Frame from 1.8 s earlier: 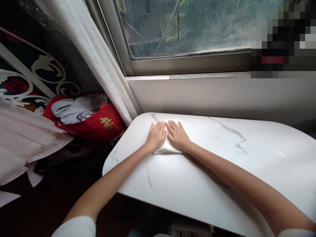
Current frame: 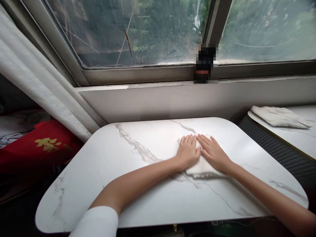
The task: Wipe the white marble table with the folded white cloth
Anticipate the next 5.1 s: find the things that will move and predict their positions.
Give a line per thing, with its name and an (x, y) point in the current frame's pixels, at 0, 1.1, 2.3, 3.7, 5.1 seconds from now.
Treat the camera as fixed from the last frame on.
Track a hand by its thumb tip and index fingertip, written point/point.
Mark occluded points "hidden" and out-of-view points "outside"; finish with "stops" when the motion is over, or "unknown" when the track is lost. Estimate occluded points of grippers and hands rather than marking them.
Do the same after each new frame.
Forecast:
folded white cloth: (201, 159) (259, 171) (237, 186) (181, 198) (154, 201)
left hand: (200, 147)/(195, 136) (257, 158)/(246, 143) (238, 175)/(229, 156) (182, 183)/(183, 163) (153, 180)/(157, 161)
right hand: (201, 148)/(195, 137) (257, 157)/(245, 143) (239, 177)/(233, 156) (183, 196)/(178, 168) (153, 187)/(150, 163)

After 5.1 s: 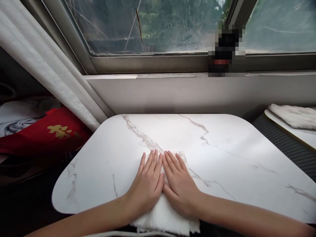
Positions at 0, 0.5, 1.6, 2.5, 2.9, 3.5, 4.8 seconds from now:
folded white cloth: (163, 194) (148, 129) (127, 137) (91, 198) (119, 143) (149, 147) (181, 137)
left hand: (161, 174)/(166, 156) (146, 119)/(149, 115) (126, 127)/(129, 121) (89, 187)/(96, 166) (120, 133)/(123, 126) (147, 136)/(148, 127) (179, 127)/(177, 120)
right hand: (162, 181)/(159, 157) (149, 122)/(151, 114) (123, 131)/(128, 120) (86, 200)/(92, 169) (117, 137)/(121, 125) (150, 141)/(149, 129) (181, 130)/(180, 121)

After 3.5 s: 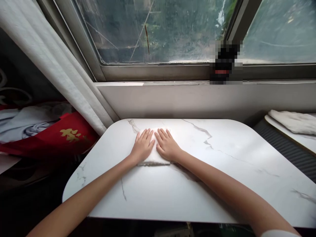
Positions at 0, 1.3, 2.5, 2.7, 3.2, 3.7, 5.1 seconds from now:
folded white cloth: (155, 150) (185, 141) (216, 137) (237, 157) (272, 177) (239, 138) (195, 130)
left hand: (153, 140)/(154, 131) (184, 131)/(181, 124) (213, 128)/(210, 121) (235, 145)/(227, 134) (273, 164)/(259, 148) (237, 129)/(230, 122) (194, 122)/(193, 117)
right hand: (156, 145)/(155, 133) (186, 134)/(184, 126) (215, 130)/(210, 123) (236, 147)/(228, 136) (272, 163)/(260, 152) (239, 131)/(230, 124) (197, 125)/(196, 119)

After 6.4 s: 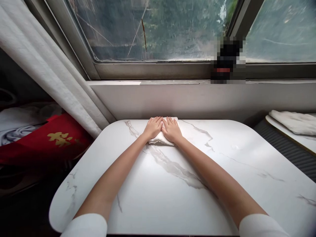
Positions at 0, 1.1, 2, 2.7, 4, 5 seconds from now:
folded white cloth: (161, 132) (135, 138) (100, 215) (151, 133) (185, 133) (209, 142)
left hand: (161, 122)/(162, 118) (135, 127)/(138, 122) (100, 193)/(110, 171) (150, 124)/(151, 118) (183, 125)/(180, 119) (209, 132)/(205, 124)
right hand: (162, 127)/(163, 119) (134, 130)/(139, 121) (91, 218)/(103, 177) (153, 127)/(154, 119) (185, 127)/(183, 119) (209, 132)/(204, 124)

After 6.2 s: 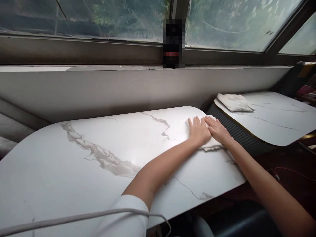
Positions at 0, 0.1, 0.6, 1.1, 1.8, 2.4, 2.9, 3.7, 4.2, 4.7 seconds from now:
folded white cloth: (209, 136) (201, 127) (196, 133) (187, 188) (140, 123) (110, 201) (90, 138) outside (57, 140) (64, 167)
left hand: (207, 127)/(202, 118) (198, 119)/(194, 111) (195, 124)/(191, 115) (187, 175)/(186, 155) (138, 116)/(140, 110) (113, 182)/(120, 160) (85, 126)/(94, 120) outside/(15, 180) (56, 127)/(66, 122) (59, 148)/(70, 137)
right hand: (208, 126)/(201, 118) (200, 118)/(194, 112) (197, 124)/(191, 116) (187, 175)/(183, 153) (140, 116)/(141, 110) (112, 195)/(116, 164) (85, 133)/(92, 119) outside (47, 137)/(59, 123) (55, 163)/(61, 144)

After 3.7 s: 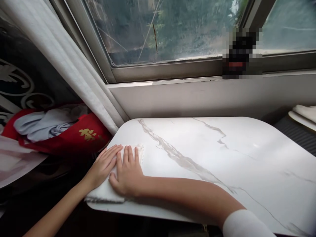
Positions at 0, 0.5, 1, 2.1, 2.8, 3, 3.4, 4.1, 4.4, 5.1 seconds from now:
folded white cloth: (114, 174) (136, 130) (143, 148) (192, 136) (215, 150) (213, 131) (227, 143) (278, 148) (265, 132) (291, 198)
left hand: (115, 158)/(123, 148) (137, 120)/(140, 118) (141, 135)/(145, 129) (189, 125)/(188, 120) (212, 136)/(209, 129) (212, 122)/(208, 116) (225, 132)/(219, 124) (273, 137)/(263, 127) (261, 123)/(252, 116) (292, 185)/(279, 162)
right hand: (110, 173)/(119, 151) (134, 126)/(138, 118) (141, 144)/(143, 132) (194, 129)/(190, 122) (214, 138)/(210, 129) (214, 123)/(209, 117) (227, 134)/(220, 125) (274, 137)/(260, 126) (263, 124)/(252, 117) (290, 185)/(278, 161)

